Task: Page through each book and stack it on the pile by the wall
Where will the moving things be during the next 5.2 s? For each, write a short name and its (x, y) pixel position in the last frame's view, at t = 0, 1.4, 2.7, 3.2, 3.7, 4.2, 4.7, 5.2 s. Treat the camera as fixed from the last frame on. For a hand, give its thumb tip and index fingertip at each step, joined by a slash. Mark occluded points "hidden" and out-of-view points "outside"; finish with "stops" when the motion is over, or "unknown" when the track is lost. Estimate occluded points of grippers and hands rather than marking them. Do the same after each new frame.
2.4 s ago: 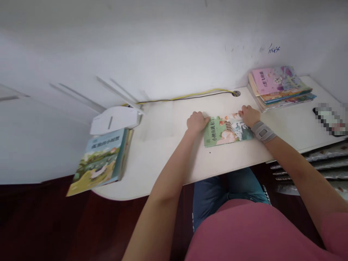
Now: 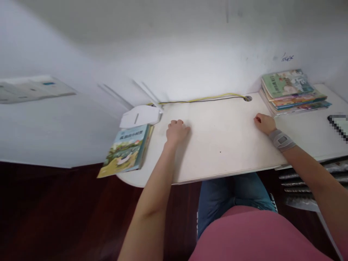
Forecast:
light blue picture book with a crab cover: (125, 150) (125, 150) (124, 136) (237, 135) (222, 138) (218, 140) stops
clear plastic book cover: (188, 127) (230, 140) (231, 136) hidden hidden hidden hidden hidden
left hand: (188, 127)/(184, 123) (204, 159)/(205, 152) (113, 134)/(112, 138) (222, 134)/(224, 130) (205, 139)/(204, 131) (199, 140)/(199, 136) (202, 142)/(203, 139) (202, 147)/(199, 138)
right hand: (256, 119)/(256, 121) (258, 154)/(253, 148) (261, 145)/(260, 133) (259, 147)/(257, 137) (259, 148)/(257, 137) (259, 147)/(257, 137) (230, 162)/(228, 149) (230, 160)/(225, 150)

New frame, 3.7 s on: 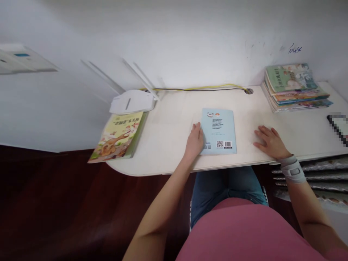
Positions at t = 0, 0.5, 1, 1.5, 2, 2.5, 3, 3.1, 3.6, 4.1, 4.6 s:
left hand: (201, 131)/(201, 123) (195, 131)/(195, 127) (199, 134)/(199, 131) (198, 138)/(195, 129) (219, 138)/(214, 120) (253, 147)/(255, 133) (250, 143)/(248, 133) (251, 143)/(249, 133) (253, 145)/(250, 135) (253, 148)/(250, 134) (252, 149)/(247, 132)
right hand: (256, 143)/(255, 133) (256, 142)/(255, 132) (225, 156)/(225, 143) (226, 153)/(222, 143) (226, 152)/(224, 144) (255, 140)/(256, 132) (256, 139)/(255, 131) (256, 139)/(255, 130) (258, 138)/(256, 131) (257, 139)/(256, 131) (257, 141)/(258, 129)

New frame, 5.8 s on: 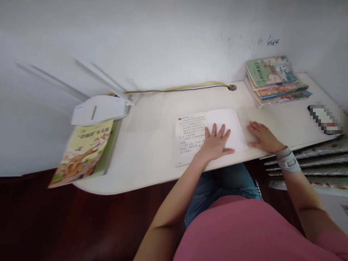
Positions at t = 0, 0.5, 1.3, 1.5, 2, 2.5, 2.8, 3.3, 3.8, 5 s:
light blue picture book with a crab cover: (209, 136) (210, 135) (213, 135) (213, 135) (213, 135) (213, 135) (215, 135) (216, 134) (219, 134) (222, 133)
right hand: (248, 144)/(247, 127) (247, 145)/(247, 127) (247, 145)/(246, 128) (248, 145)/(247, 127) (248, 145)/(246, 129) (227, 156)/(226, 140) (229, 155)/(230, 139) (228, 153)/(232, 139) (221, 157)/(221, 140) (208, 160)/(206, 144)

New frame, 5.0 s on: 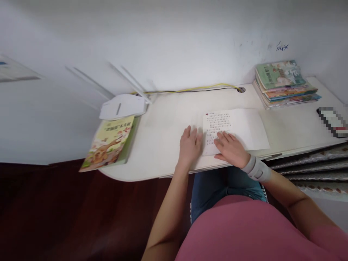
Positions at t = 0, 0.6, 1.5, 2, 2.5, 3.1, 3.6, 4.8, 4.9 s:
light blue picture book with a crab cover: (230, 131) (222, 125) (250, 131) (250, 127) (240, 132) (246, 130) (240, 131) stops
clear plastic book cover: hidden (217, 133) (217, 133) (217, 133) (217, 133) (212, 133) (206, 135) stops
left hand: (199, 136)/(196, 129) (207, 121)/(205, 117) (231, 140)/(232, 135) (239, 143)/(232, 133) (231, 142)/(229, 125) (216, 142)/(212, 129) (221, 146)/(212, 129) (218, 132)/(211, 121) (217, 127)/(211, 117)
right hand: (216, 156)/(215, 141) (224, 134)/(226, 115) (266, 133)/(266, 125) (268, 122)/(261, 113) (215, 136)/(211, 120) (221, 133)/(215, 124) (214, 135)/(208, 124) (221, 125)/(222, 112) (221, 125)/(222, 112)

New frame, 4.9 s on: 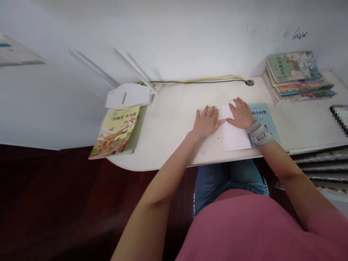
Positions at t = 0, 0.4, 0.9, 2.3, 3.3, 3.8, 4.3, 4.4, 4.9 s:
left hand: (223, 121)/(217, 111) (222, 118)/(215, 108) (223, 118)/(216, 108) (205, 127)/(209, 119) (197, 119)/(201, 115) (237, 147)/(245, 135) (239, 154)/(240, 137) (248, 157)/(242, 135) (254, 148)/(253, 136)
right hand: (227, 119)/(229, 105) (228, 120)/(230, 109) (227, 119)/(230, 111) (226, 117)/(226, 110) (226, 117)/(225, 111) (234, 109)/(232, 101) (231, 121)/(230, 107) (231, 121)/(229, 108) (233, 120)/(228, 114)

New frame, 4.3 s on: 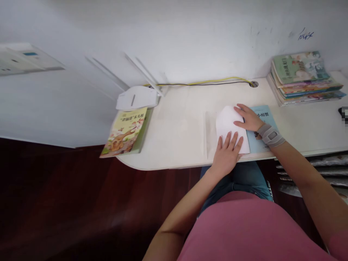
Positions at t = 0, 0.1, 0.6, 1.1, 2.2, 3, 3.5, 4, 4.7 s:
light blue picture book with a crab cover: (247, 130) (248, 130) (248, 131) (245, 131) (242, 131) (249, 130) (243, 126) stops
clear plastic book cover: (214, 134) (214, 134) (214, 134) (214, 134) (225, 132) (249, 130) (243, 126) stops
left hand: (242, 155)/(243, 138) (251, 158)/(245, 137) (257, 149)/(257, 138) (250, 147)/(247, 134) (200, 135)/(200, 121) (239, 129)/(229, 116) (227, 106)/(224, 109) (221, 107)/(219, 106) (242, 118)/(235, 109)
right hand: (234, 122)/(233, 108) (235, 122)/(233, 108) (237, 121)/(232, 115) (236, 118)/(232, 108) (229, 161)/(231, 140) (266, 126)/(279, 113) (267, 112)/(268, 119) (261, 108)/(258, 105) (261, 105)/(259, 100)

